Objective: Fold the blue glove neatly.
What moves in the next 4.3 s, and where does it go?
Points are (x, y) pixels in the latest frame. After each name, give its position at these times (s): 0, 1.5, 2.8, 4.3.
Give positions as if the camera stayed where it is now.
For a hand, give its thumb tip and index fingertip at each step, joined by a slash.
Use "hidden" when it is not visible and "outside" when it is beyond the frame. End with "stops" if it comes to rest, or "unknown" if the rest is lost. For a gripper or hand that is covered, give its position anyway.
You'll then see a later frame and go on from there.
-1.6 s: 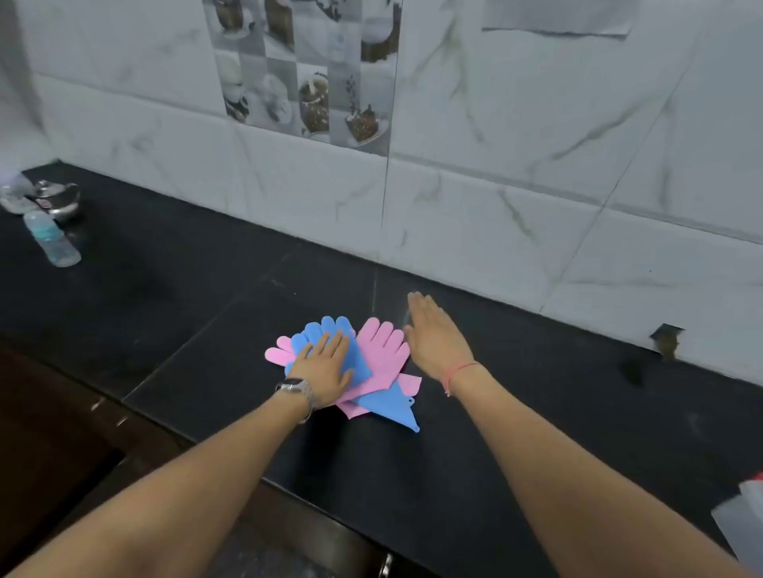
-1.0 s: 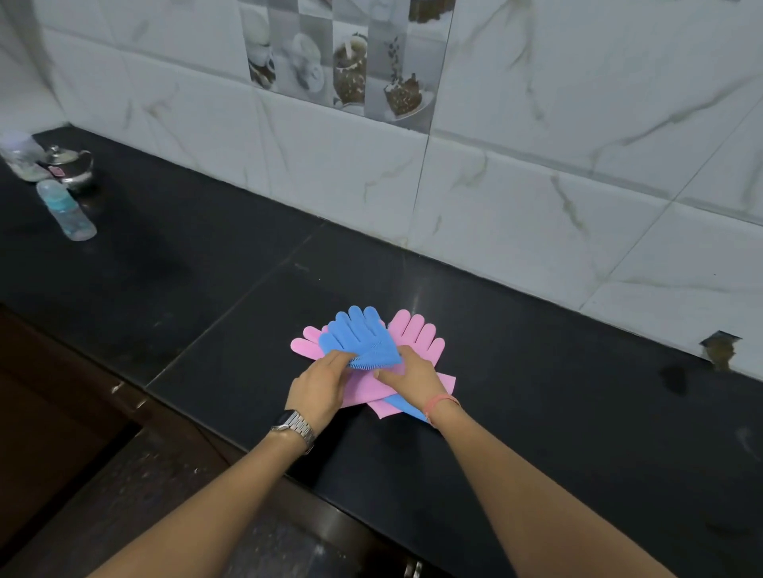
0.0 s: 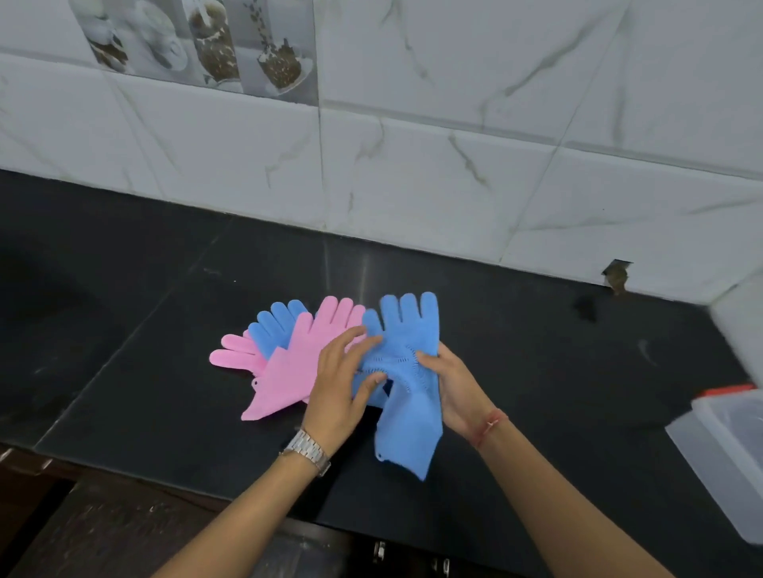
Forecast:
blue rubber glove: (407, 379) (614, 448) (672, 409) (672, 409)
blue rubber glove: (274, 334) (274, 334) (343, 375) (350, 373)
left hand: (381, 366)/(376, 336) (454, 437)/(458, 406) (386, 408)/(406, 392) (389, 433)/(406, 447)
right hand: (412, 354)/(401, 335) (501, 434)/(502, 395) (461, 397)/(472, 367) (373, 369)/(346, 369)

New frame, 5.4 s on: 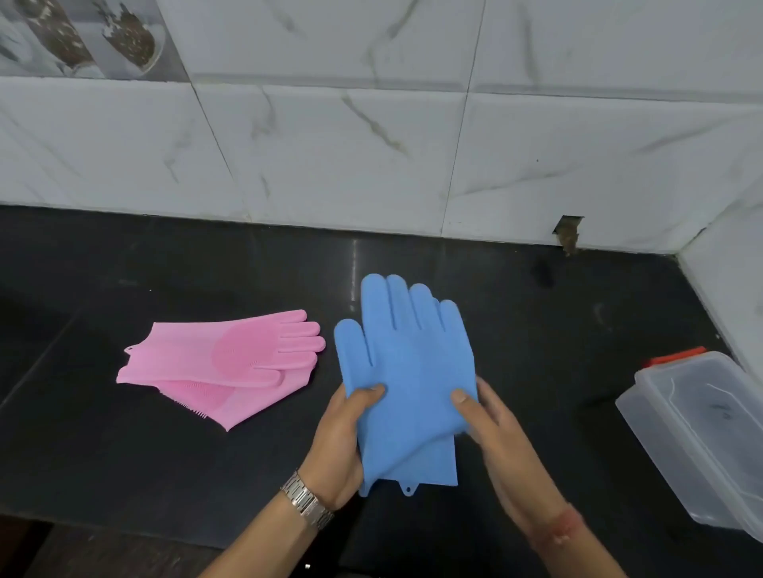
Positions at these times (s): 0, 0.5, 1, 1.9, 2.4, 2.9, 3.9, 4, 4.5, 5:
blue rubber glove: (408, 381) (431, 387) (416, 390) (413, 394) (411, 394) (412, 398) (419, 423) (416, 422) (423, 395) (424, 380)
left hand: (386, 386)/(395, 361) (402, 353)/(410, 338) (388, 355)/(395, 344) (382, 346)/(371, 358) (384, 349)/(369, 350) (366, 398)/(383, 378) (381, 433)/(391, 431) (384, 434)/(389, 432) (385, 383)/(389, 381) (395, 367)/(386, 356)
right hand: (449, 394)/(445, 360) (445, 371)/(439, 341) (432, 390)/(444, 361) (446, 420)/(460, 376) (433, 436)/(444, 429) (434, 439)/(450, 416) (446, 463)/(444, 420) (445, 460)/(439, 433) (461, 393)/(469, 416) (453, 375)/(465, 363)

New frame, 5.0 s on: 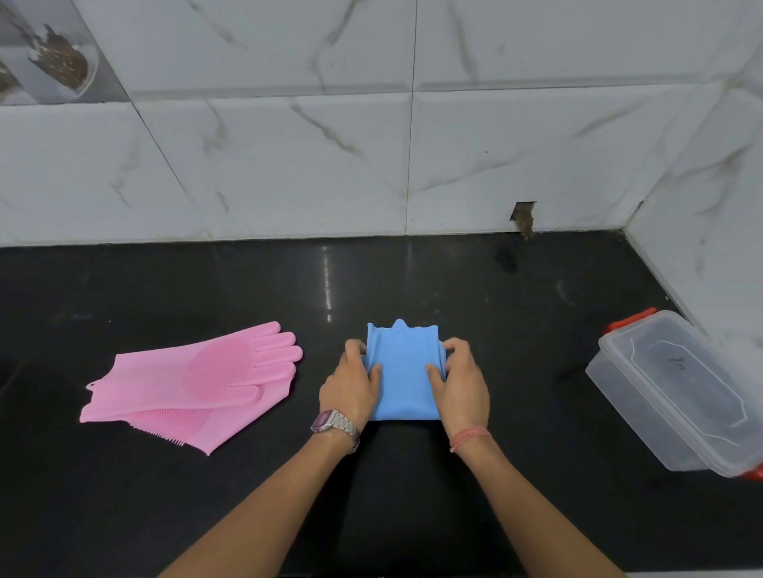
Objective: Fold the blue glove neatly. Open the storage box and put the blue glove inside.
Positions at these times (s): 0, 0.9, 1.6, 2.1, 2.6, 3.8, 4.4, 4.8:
clear storage box with red latches: (670, 402) (670, 402) (670, 402) (682, 396) (617, 408) (606, 418) (609, 403) (610, 408)
clear plastic lid: (685, 390) (685, 390) (685, 390) (693, 381) (617, 392) (602, 398) (607, 389) (549, 289)
left hand: (375, 365)/(365, 356) (402, 360)/(396, 329) (398, 363)/(395, 331) (457, 370)/(476, 331) (561, 349)/(562, 318) (673, 452)/(658, 439) (658, 475)/(650, 449) (542, 282)/(530, 282)
right hand: (432, 365)/(442, 352) (405, 360)/(412, 326) (426, 359)/(441, 318) (669, 434)/(671, 398) (617, 418)/(630, 394) (644, 475)/(637, 466) (635, 471)/(624, 459) (644, 471)/(635, 461)

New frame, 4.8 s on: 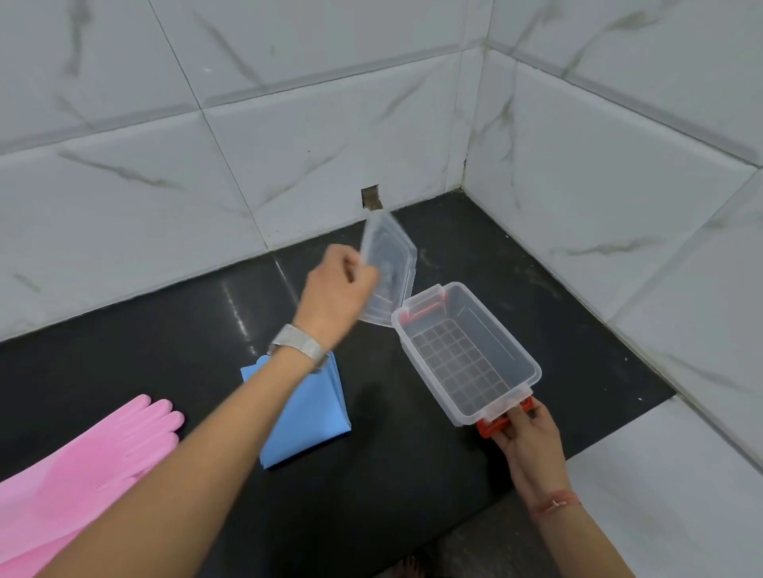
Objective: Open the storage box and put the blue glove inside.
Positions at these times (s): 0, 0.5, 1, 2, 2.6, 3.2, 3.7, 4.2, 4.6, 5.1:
blue rubber glove: (308, 411) (308, 411) (308, 411) (395, 341) (453, 329) (453, 349) (461, 360) (436, 347) stops
clear storage box with red latches: (465, 355) (452, 347) (449, 358) (449, 358) (449, 358) (449, 358) (444, 359) stops
clear plastic lid: (386, 268) (265, 311) stops
left hand: (370, 266)/(363, 269) (205, 325)/(219, 321) (245, 380)/(229, 384) (384, 361)/(386, 333) (465, 356)/(447, 329) (433, 348)/(435, 294) (449, 351)/(448, 301) (477, 367)/(461, 317) (475, 370)/(461, 323) (475, 373)/(461, 325)
right hand: (513, 395)/(508, 388) (509, 398)/(478, 400) (346, 405)/(351, 393) (422, 333)/(406, 314) (478, 328)/(479, 314) (470, 353)/(474, 340) (480, 360)/(489, 335) (478, 365)/(490, 334) stops

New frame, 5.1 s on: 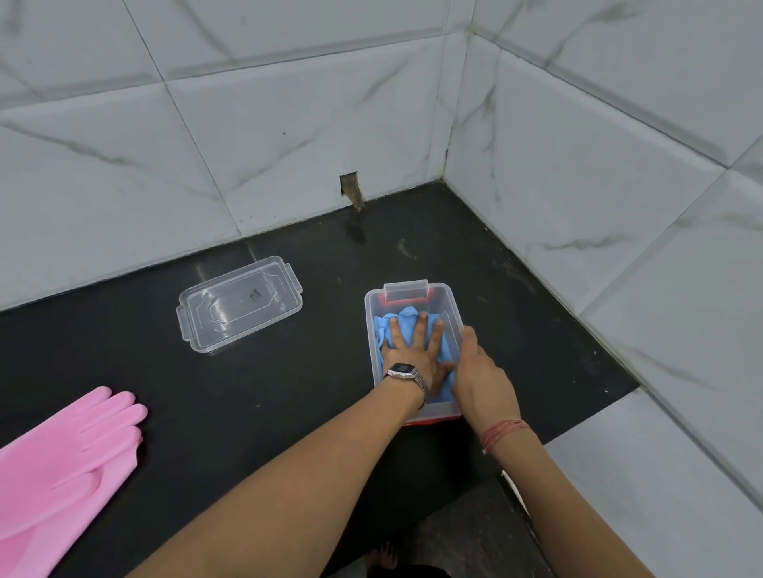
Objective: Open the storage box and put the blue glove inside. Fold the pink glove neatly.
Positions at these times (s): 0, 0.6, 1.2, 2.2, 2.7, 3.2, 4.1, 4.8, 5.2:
blue rubber glove: (412, 337) (437, 338) stops
pink rubber glove: (43, 471) (43, 471) outside (52, 517) (212, 470) (206, 442) (192, 534) stops
pink rubber glove: (62, 524) (62, 524) (62, 524) (62, 524) (62, 524) (62, 524) (9, 445) (221, 439) (235, 462)
clear storage box with red latches: (416, 354) (434, 337) (443, 333) stops
left hand: (450, 365)/(437, 317) (409, 356)/(416, 335) (108, 476)/(117, 450) (120, 508)/(127, 495) (216, 514)/(232, 477) (174, 500)/(188, 468) outside outside/(72, 545) (119, 531)/(132, 480)
right hand: (452, 362)/(465, 326) (475, 340)/(479, 307) (269, 368)/(259, 323) (101, 480)/(112, 469) (245, 412)/(229, 385) (231, 382)/(239, 333) (89, 507)/(81, 542) (141, 431)/(136, 408) (168, 478)/(163, 434)

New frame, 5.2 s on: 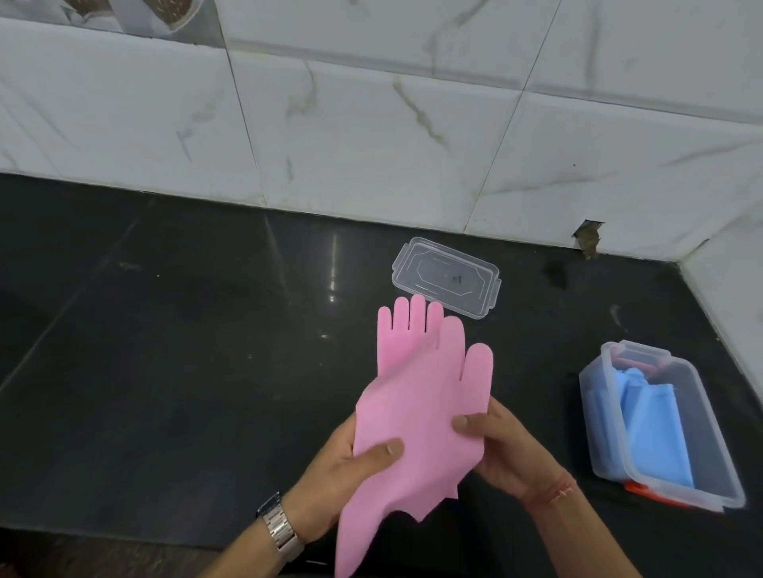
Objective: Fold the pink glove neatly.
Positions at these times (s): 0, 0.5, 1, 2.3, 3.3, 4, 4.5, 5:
pink rubber glove: (420, 427) (418, 393) (415, 390) (416, 398) (416, 399) (416, 397) (423, 420) (436, 419)
left hand: (403, 443)/(403, 404) (398, 387)/(391, 378) (401, 357)/(394, 341) (382, 359)/(375, 366) (395, 386)/(374, 368) (358, 440)/(378, 411) (386, 443)/(406, 429) (388, 440)/(403, 433)
right hand: (449, 424)/(428, 380) (440, 383)/(443, 367) (430, 378)/(426, 369) (439, 417)/(456, 375) (437, 433)/(460, 404) (434, 458)/(454, 436) (468, 467)/(442, 446) (466, 476)/(456, 442)

